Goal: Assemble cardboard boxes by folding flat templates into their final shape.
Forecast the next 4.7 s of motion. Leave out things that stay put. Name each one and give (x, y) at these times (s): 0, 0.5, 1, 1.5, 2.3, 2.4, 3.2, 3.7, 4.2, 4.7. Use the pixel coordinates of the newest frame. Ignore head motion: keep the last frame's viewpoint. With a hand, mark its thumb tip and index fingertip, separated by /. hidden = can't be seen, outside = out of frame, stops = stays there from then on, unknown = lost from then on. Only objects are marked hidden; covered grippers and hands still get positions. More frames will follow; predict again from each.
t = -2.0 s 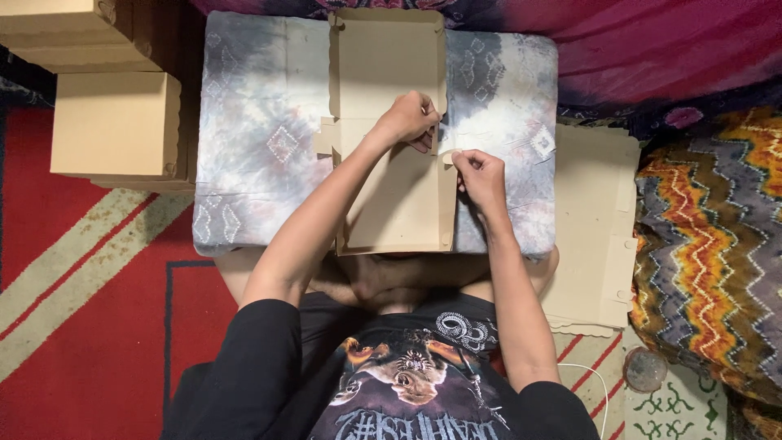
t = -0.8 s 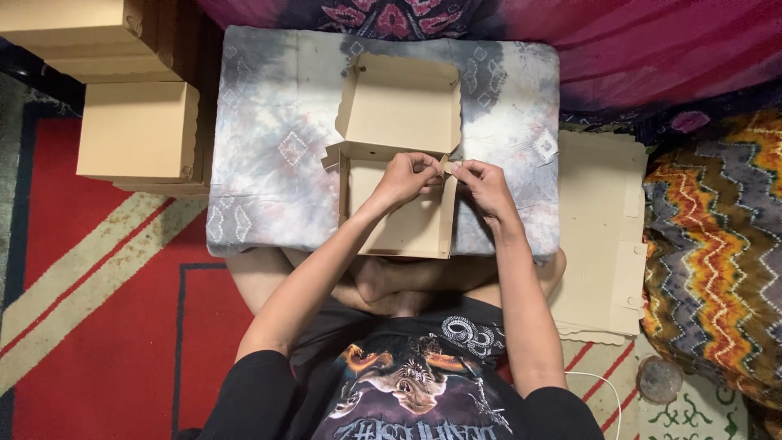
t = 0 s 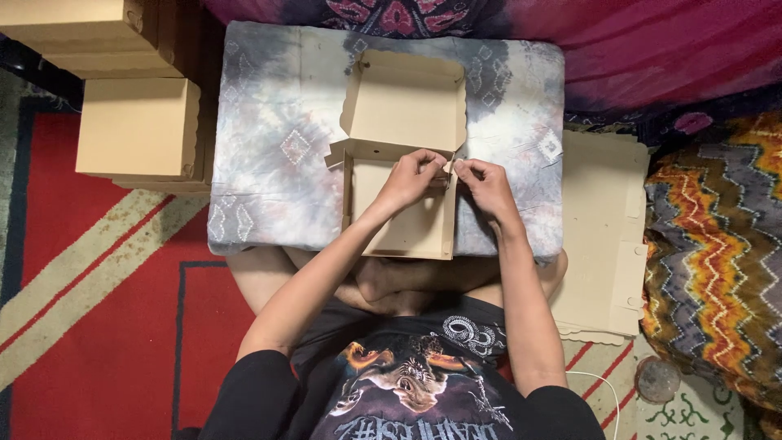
left hand: (440, 162)/(443, 164) (446, 167)/(443, 168) (434, 185)/(451, 159) (368, 198)/(369, 188) (347, 174)/(346, 156) (348, 173)/(346, 156) (341, 148)/(343, 153) (342, 150)/(342, 151) (341, 122)/(334, 121) (340, 116)/(338, 116)
right hand: (457, 165)/(453, 171) (452, 167)/(456, 165) (459, 176)/(457, 159) (460, 186)/(458, 171) (441, 182)/(444, 170) (430, 180)/(431, 169) (355, 164)/(354, 163) (350, 166)/(351, 160) (344, 175)/(346, 161) (337, 186)/(340, 171)

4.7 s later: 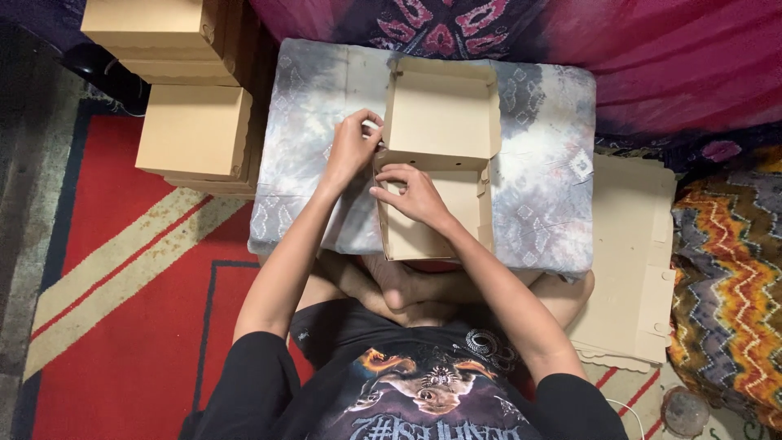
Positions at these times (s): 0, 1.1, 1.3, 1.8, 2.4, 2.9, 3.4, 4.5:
left hand: (381, 127)/(379, 127) (371, 184)/(365, 185) (367, 185)/(363, 193) (370, 174)/(370, 175) (379, 169)/(384, 176) (379, 168)/(382, 176) (382, 169)/(382, 174) (386, 174)/(376, 173)
right hand: (375, 191)/(377, 178) (387, 142)/(386, 139) (390, 137)/(389, 141) (383, 147)/(387, 147) (394, 168)/(398, 161) (395, 170)/(396, 162) (391, 175)/(389, 170) (462, 175)/(462, 168)

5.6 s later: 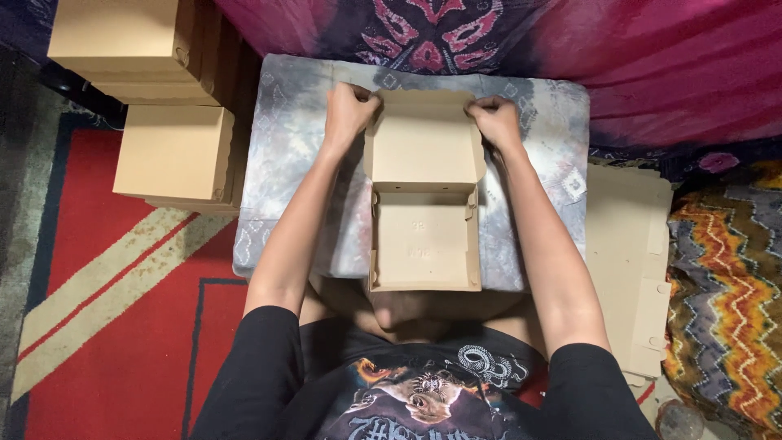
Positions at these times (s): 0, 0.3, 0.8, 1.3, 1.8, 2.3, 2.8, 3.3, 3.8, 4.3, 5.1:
brown cardboard box with lid: (424, 188) (423, 191) (431, 137) (435, 187) (425, 193) (425, 196) (429, 183) (431, 175) (428, 179) (359, 189) (194, 148)
left hand: (374, 96)/(370, 97) (371, 93)/(369, 93) (366, 45)/(362, 11) (370, 178)/(380, 157) (364, 235)/(380, 212) (378, 256)/(376, 217) (399, 204)/(368, 167) (382, 180)/(377, 140) (378, 209)/(371, 165) (305, 217)/(296, 177) (119, 187)/(109, 147)
right hand: (467, 105)/(472, 106) (471, 105)/(480, 105) (522, 49)/(536, 46) (508, 189)/(506, 164) (491, 235)/(479, 215) (484, 247)/(477, 220) (462, 206)/(469, 170) (484, 180)/(474, 148) (478, 206)/(475, 170) (399, 217)/(401, 178) (236, 181)/(240, 139)

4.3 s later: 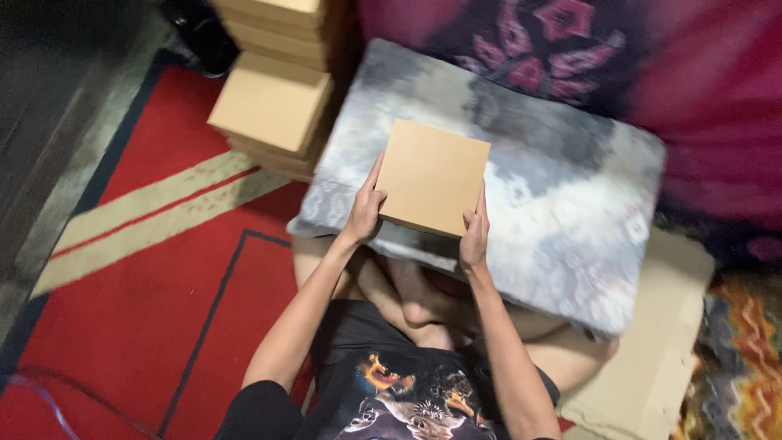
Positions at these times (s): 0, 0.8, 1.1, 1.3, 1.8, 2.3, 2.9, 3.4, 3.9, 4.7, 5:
brown cardboard box with lid: (433, 177) (291, 98) (273, 84) (272, 85) (266, 85) (257, 87) stops
flat cardboard box template: (648, 336) (648, 336) (648, 336) (648, 336) (648, 336) (648, 336) (648, 336) (648, 336) (648, 336) (631, 315) (634, 314)
left hand: (381, 188)/(382, 150) (228, 114)/(230, 76) (204, 86)/(217, 56) (204, 88)/(217, 57) (193, 82)/(216, 57) (175, 85)/(180, 57) (406, 197)/(410, 191) (510, 241)/(516, 239) (676, 342)/(680, 343) (626, 293)/(615, 270) (631, 295)/(625, 285)
right hand: (469, 210)/(478, 175) (332, 137)/(345, 101) (305, 117)/(321, 82) (304, 120)/(323, 88) (298, 116)/(323, 99) (316, 119)/(335, 103) (505, 211)/(503, 202) (593, 277)/(594, 269) (684, 349)/(687, 345) (668, 354)/(680, 360) (674, 358)/(684, 364)

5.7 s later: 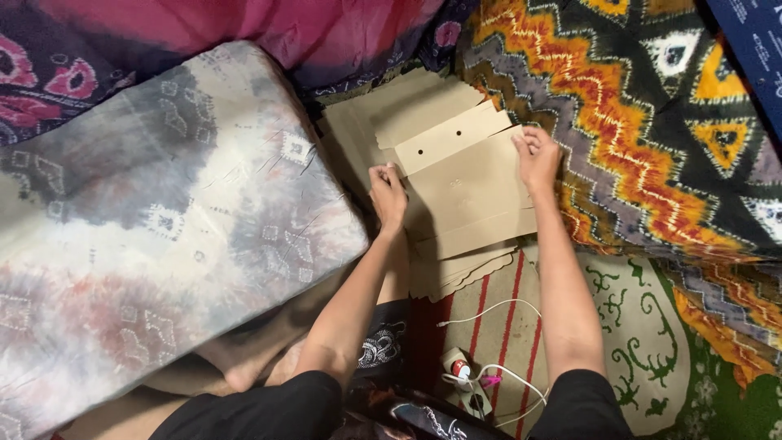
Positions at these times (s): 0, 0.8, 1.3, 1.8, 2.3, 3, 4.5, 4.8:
flat cardboard box template: (450, 165) (430, 225) (218, 284) (164, 264) (183, 252) (155, 201) (117, 226) (116, 225)
left hand: (390, 166)/(390, 176) (346, 169)/(340, 129) (100, 306)/(57, 260) (75, 300)/(18, 275) (72, 253)/(21, 236) (18, 200)/(6, 187) (149, 377)/(118, 354) (121, 371)/(110, 353)
right hand: (515, 138)/(521, 131) (520, 175)/(525, 115) (283, 244)/(261, 181) (219, 232)/(206, 190) (192, 199)/(198, 160) (168, 138)/(178, 128) (274, 311)/(237, 290) (269, 289)/(245, 277)

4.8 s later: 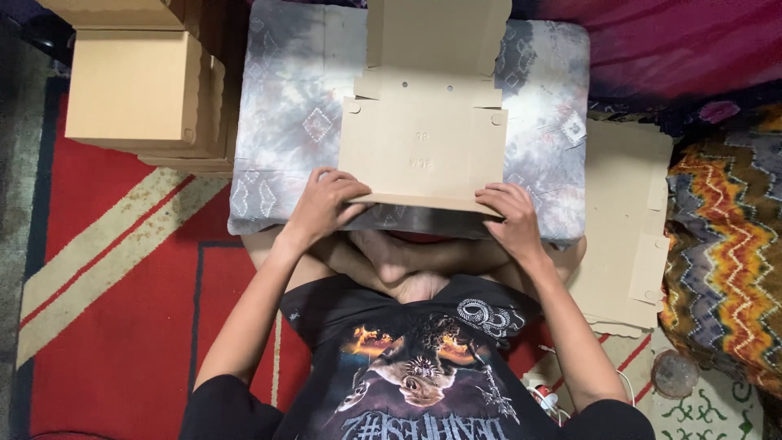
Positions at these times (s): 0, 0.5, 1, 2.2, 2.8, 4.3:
left hand: (365, 207)/(366, 190) (373, 174)/(365, 153) (414, 225)/(415, 180) (381, 226)/(372, 188) (409, 230)/(403, 189) (385, 199)/(370, 165)
right hand: (482, 218)/(479, 197) (472, 189)/(490, 164) (442, 211)/(435, 184) (455, 224)/(464, 198) (412, 221)/(413, 195) (446, 202)/(470, 171)

